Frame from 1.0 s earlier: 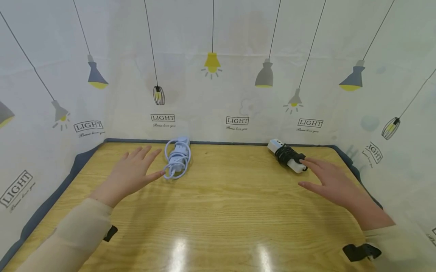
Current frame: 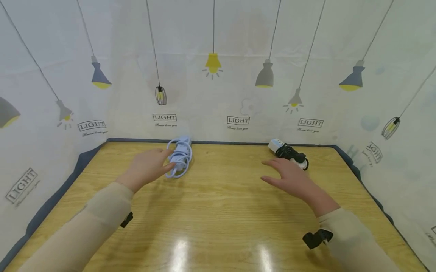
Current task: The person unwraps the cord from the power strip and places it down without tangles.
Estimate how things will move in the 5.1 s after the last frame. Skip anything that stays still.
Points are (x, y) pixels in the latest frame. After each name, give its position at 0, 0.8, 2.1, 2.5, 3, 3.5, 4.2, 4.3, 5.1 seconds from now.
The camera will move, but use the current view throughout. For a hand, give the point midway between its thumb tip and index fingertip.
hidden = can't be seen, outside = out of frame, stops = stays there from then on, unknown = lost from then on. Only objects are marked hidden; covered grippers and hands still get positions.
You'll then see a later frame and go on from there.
light blue power strip with cord: (181, 156) (181, 155) (188, 159) (190, 161) (195, 165) (198, 167) (201, 169) stops
left hand: (177, 158) (181, 160) (190, 170) (194, 175) (201, 178) (205, 181) (214, 182) (212, 182) (199, 180)
right hand: (260, 168) (232, 170) (216, 172) (215, 172) (215, 175) stops

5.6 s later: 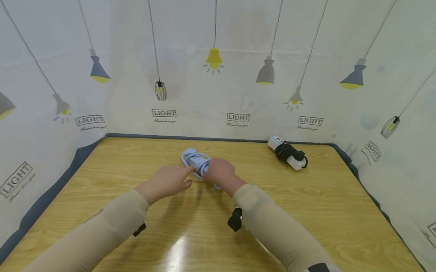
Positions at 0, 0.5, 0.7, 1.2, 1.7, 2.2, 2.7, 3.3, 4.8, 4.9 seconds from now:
light blue power strip with cord: (203, 165) (205, 165) (205, 166) (211, 171) (212, 174) (209, 174) (206, 170) (205, 168) (201, 163) (202, 162)
left hand: (195, 175) (190, 173) (190, 173) (188, 171) (187, 167) (191, 165) (189, 163) (189, 161) (184, 157) (185, 156)
right hand: (209, 172) (213, 175) (211, 175) (218, 178) (223, 178) (223, 181) (221, 175) (220, 172) (214, 167) (215, 166)

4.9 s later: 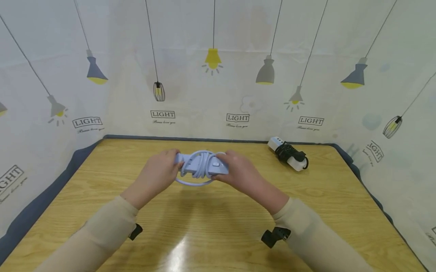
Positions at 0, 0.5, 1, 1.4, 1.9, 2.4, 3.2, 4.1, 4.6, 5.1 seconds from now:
light blue power strip with cord: (201, 164) (202, 162) (209, 155) (215, 160) (215, 164) (212, 160) (214, 154) (209, 150) stops
left hand: (184, 158) (184, 154) (184, 146) (193, 164) (199, 167) (200, 165) (205, 159) (202, 157) stops
right hand: (214, 168) (215, 166) (225, 159) (232, 162) (233, 166) (234, 151) (206, 156) (204, 155) (205, 154) (212, 150)

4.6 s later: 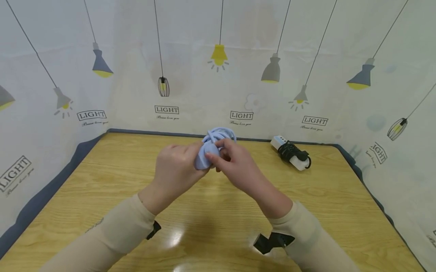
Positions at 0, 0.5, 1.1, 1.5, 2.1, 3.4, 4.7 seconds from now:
light blue power strip with cord: (215, 147) (213, 146) (210, 143) (212, 142) (200, 134) (210, 164) (208, 162)
left hand: (207, 154) (205, 154) (201, 149) (204, 148) (187, 141) (190, 162) (196, 159)
right hand: (209, 151) (217, 147) (225, 140) (223, 141) (223, 156) unknown

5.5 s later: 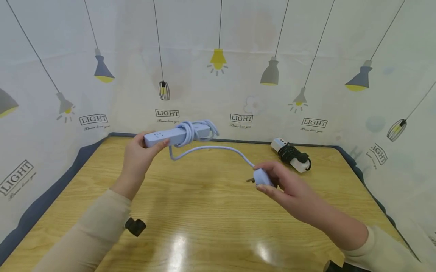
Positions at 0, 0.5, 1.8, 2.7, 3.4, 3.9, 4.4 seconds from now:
light blue power strip with cord: (180, 135) (185, 135) (195, 172) (164, 133) (182, 155) (184, 175) (177, 169)
left hand: (168, 137) (168, 137) (182, 165) (150, 137) (163, 150) (168, 166) (165, 162)
right hand: (256, 175) (262, 168) (303, 107) (282, 153) (291, 145) (310, 125) (324, 116)

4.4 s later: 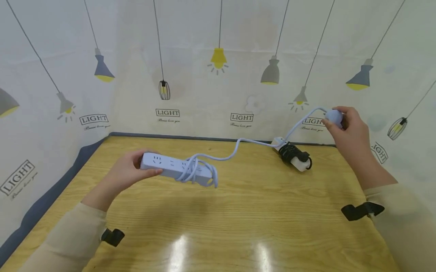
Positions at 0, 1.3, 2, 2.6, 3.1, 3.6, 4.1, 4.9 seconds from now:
light blue power strip with cord: (178, 168) (155, 136) (177, 134) (194, 136) (200, 137) (203, 137) (211, 139) (214, 150)
left hand: (165, 162) (143, 140) (160, 138) (175, 138) (182, 139) (185, 140) (192, 142) (200, 156)
right hand: (325, 115) (305, 149) (266, 166) (256, 179) (255, 181) (250, 166) (225, 163) (225, 164)

